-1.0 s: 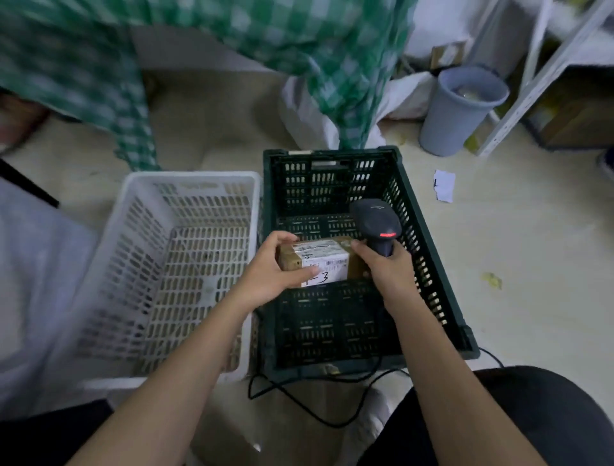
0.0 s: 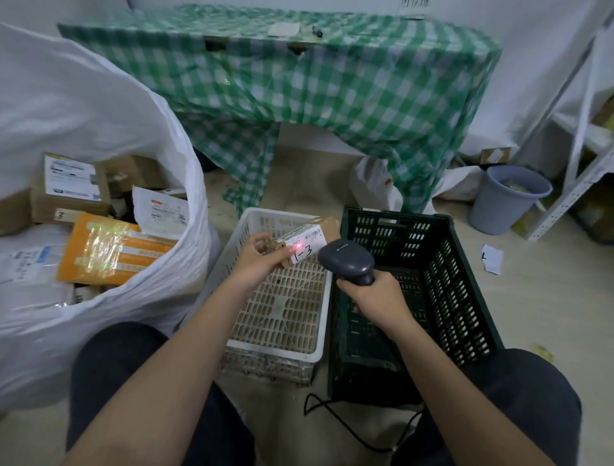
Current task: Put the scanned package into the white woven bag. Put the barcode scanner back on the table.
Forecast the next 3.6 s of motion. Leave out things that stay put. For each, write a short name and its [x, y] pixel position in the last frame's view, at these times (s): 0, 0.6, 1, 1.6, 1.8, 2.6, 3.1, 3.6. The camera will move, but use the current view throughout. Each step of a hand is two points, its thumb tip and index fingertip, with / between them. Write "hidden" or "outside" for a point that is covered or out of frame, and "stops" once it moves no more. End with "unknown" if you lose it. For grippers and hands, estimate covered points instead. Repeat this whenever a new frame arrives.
small brown cardboard package with white label: [305, 240] [305, 236] [281, 174] [92, 171] [120, 187] [120, 187] hidden hidden
black corded barcode scanner: [349, 264] [358, 253] [365, 177] [228, 138] [242, 135] outside outside [375, 24]
left hand: [297, 248]/[273, 236] [295, 245]/[271, 228] [267, 185]/[245, 174] [108, 171]/[43, 136] [125, 135]/[78, 96] [307, 21]/[300, 16] [302, 11]/[302, 2] [320, 27]/[321, 24]
right hand: [339, 281]/[345, 288] [345, 271]/[352, 277] [337, 187]/[344, 187] [205, 144]/[216, 154] [222, 143]/[232, 152] outside [358, 12]/outside [383, 37]/[388, 25]

